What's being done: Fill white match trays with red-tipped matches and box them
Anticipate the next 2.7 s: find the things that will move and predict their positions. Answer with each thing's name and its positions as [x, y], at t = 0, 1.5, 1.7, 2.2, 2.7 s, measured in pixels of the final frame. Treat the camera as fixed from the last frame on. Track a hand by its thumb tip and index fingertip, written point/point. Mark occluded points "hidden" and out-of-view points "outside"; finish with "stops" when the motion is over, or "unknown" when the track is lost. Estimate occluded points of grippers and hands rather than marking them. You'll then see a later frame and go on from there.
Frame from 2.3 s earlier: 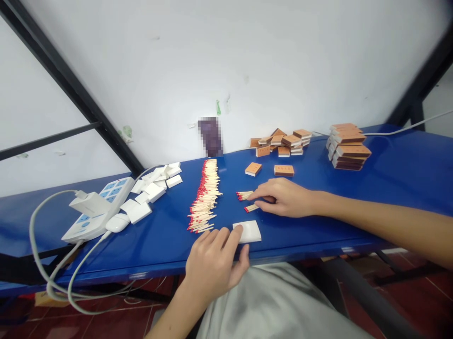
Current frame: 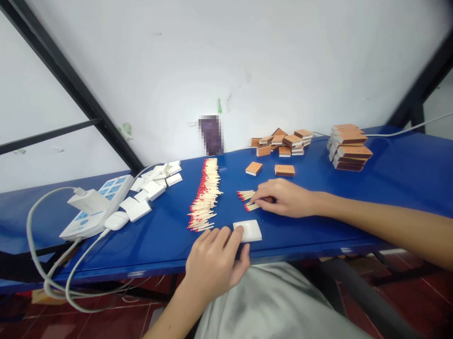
right hand: [257, 204]/[255, 209] [257, 203]/[248, 203] [257, 202]/[245, 198] stops

